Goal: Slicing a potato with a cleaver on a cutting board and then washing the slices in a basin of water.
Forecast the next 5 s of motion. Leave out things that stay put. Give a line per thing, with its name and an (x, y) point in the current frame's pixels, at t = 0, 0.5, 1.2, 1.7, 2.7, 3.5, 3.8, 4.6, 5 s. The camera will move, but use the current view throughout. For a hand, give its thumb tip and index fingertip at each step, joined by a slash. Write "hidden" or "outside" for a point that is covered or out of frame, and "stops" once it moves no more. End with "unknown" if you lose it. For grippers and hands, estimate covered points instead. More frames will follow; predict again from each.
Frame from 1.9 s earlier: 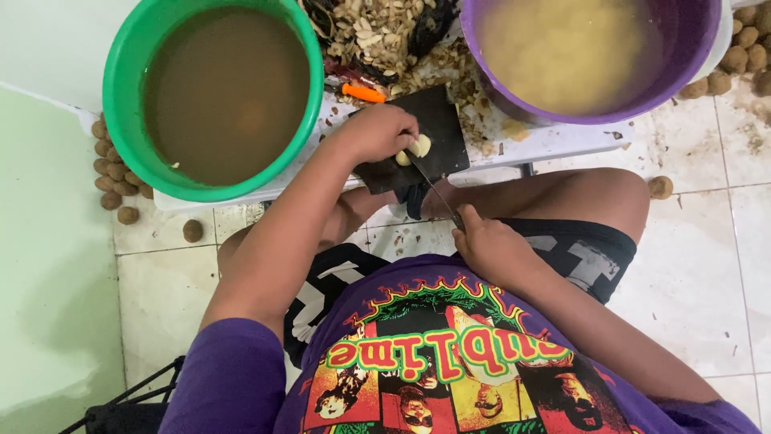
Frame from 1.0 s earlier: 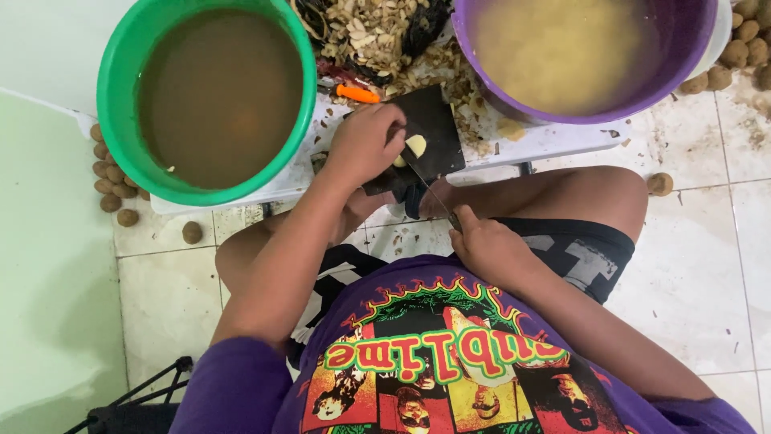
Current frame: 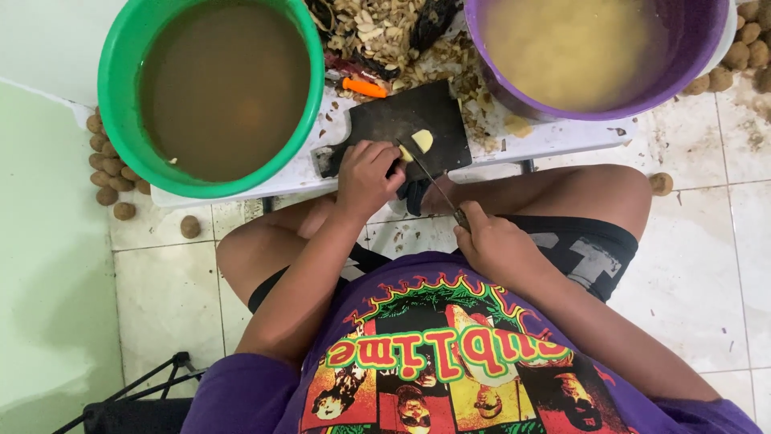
left hand: (398, 162)/(399, 154) (397, 164)/(399, 153) (400, 158)/(400, 156) (398, 160)/(399, 154) (402, 157)/(398, 154) (404, 146)/(406, 147) (415, 138)/(420, 136) (412, 145)/(431, 135) (414, 145)/(430, 137)

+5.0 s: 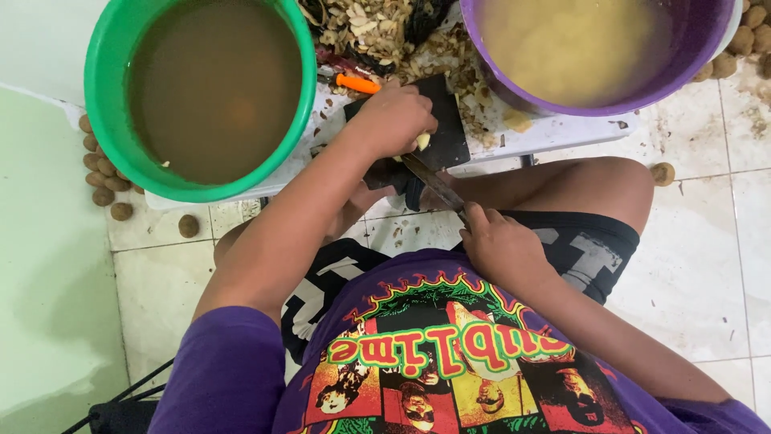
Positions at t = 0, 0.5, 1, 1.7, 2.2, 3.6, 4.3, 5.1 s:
left hand: (411, 142)/(428, 134) (395, 130)/(397, 121) (396, 159)/(395, 155) (393, 163)/(392, 155) (393, 163)/(394, 155) (401, 134)/(407, 135) (419, 124)/(423, 123) (425, 150)/(421, 130)
right hand: (465, 234)/(472, 219) (460, 229)/(470, 211) (451, 226)/(457, 209) (452, 228)/(458, 211) (461, 234)/(466, 219) (452, 226)/(462, 205) (457, 229)/(462, 209) (454, 228)/(464, 212)

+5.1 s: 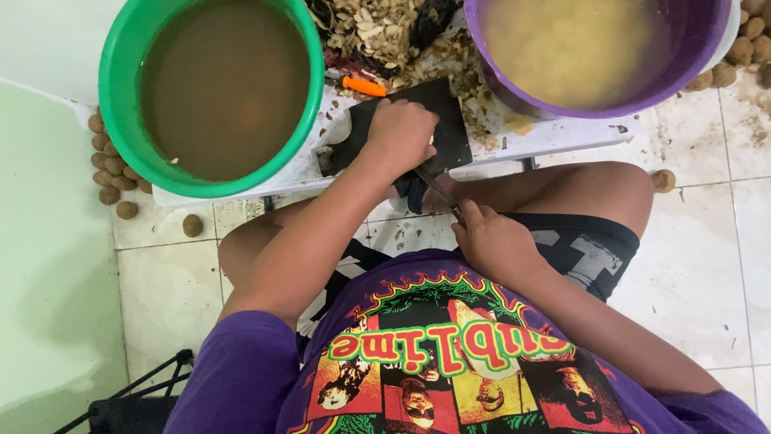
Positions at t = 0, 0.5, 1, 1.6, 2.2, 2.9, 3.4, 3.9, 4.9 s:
left hand: (429, 150)/(425, 130) (396, 157)/(398, 150) (393, 162)/(394, 156) (392, 162)/(393, 157) (392, 161)/(394, 157) (395, 161)/(393, 155) (392, 149)/(392, 150) (423, 125)/(426, 129) (425, 124)/(426, 105)

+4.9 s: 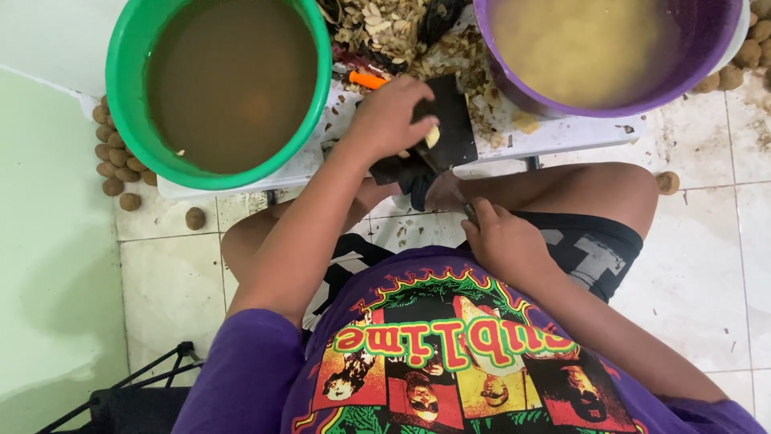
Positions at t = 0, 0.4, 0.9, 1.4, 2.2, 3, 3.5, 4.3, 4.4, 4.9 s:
cleaver with dark handle: (442, 183) (437, 182) (432, 184) (428, 179) (441, 179) (476, 161) (480, 163) stops
peeled potato chunk: (404, 153) (404, 153) (402, 153) (401, 152) (408, 149) hidden hidden (415, 138) stops
left hand: (432, 120)/(433, 101) (397, 158)/(394, 156) (402, 158)/(398, 154) (397, 157)/(397, 155) (403, 156)/(397, 152) (412, 151)/(411, 128) (412, 150)/(411, 137) (414, 146)/(414, 131) stops
right hand: (466, 225)/(476, 208) (460, 219)/(467, 204) (454, 221)/(462, 205) (453, 222)/(459, 206) (461, 218)/(470, 199) (492, 214)/(504, 196) stops

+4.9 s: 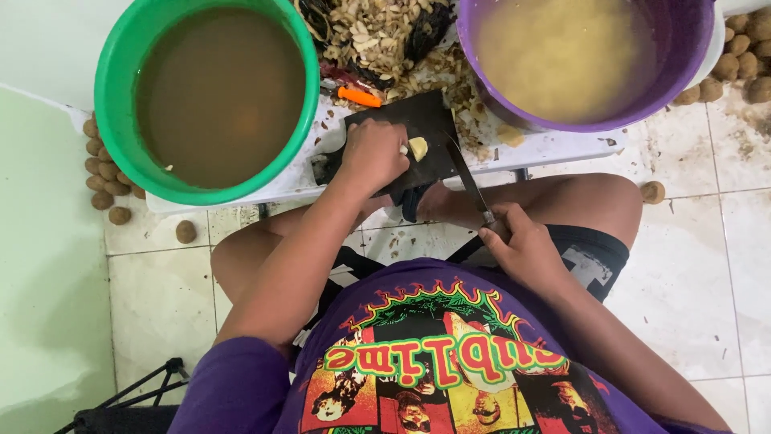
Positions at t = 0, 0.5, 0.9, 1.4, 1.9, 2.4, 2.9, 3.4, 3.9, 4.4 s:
cleaver with dark handle: (467, 180) (467, 182) (464, 180) (469, 177) (464, 180) (425, 191) (419, 190) (414, 192) (416, 194) (432, 195)
left hand: (399, 156)/(400, 149) (413, 149)/(422, 140) (422, 163)/(424, 140) (422, 161)/(429, 140) (424, 161)/(421, 131) (388, 168)/(387, 166) (388, 171)/(387, 168) (385, 172)/(386, 170) (386, 172)/(387, 171) (386, 170)/(385, 161)
right hand: (482, 230)/(494, 212) (480, 230)/(492, 210) (478, 228)/(491, 208) (484, 226)/(494, 208) (477, 231)/(491, 213) (443, 234)/(449, 210) (437, 234)/(439, 213) (438, 234)/(440, 214) (443, 236)/(445, 219) (458, 240)/(463, 216)

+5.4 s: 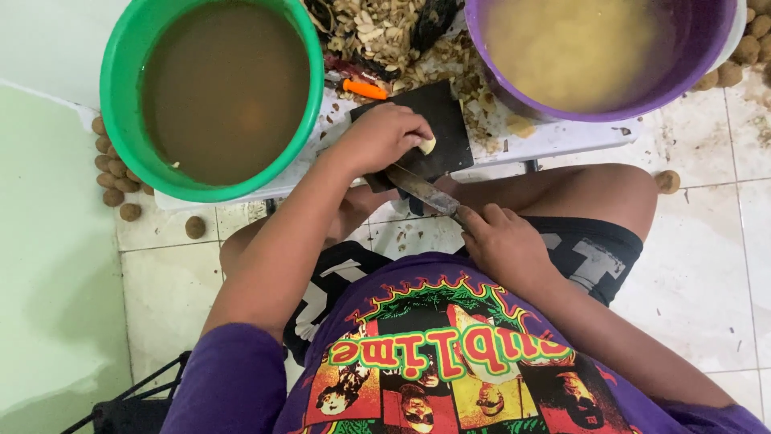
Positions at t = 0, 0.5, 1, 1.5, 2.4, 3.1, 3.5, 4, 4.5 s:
cleaver with dark handle: (426, 193) (424, 192) (427, 197) (428, 198) (430, 185) (465, 165) (463, 168) (464, 170) (457, 172)
left hand: (418, 140)/(425, 140) (422, 132)/(428, 132) (414, 148)/(426, 147) (417, 144)/(425, 147) (391, 179)/(390, 168) (407, 140)/(416, 137) (402, 142)/(414, 137) (416, 133)/(430, 125) (413, 157)/(413, 134)
right hand: (466, 235)/(462, 214) (466, 235)/(461, 212) (465, 237)/(462, 215) (465, 236)/(462, 214) (457, 229)/(459, 206) (482, 211)/(490, 190) (478, 212)/(487, 191) (479, 211)/(487, 192) (475, 215)/(482, 195)

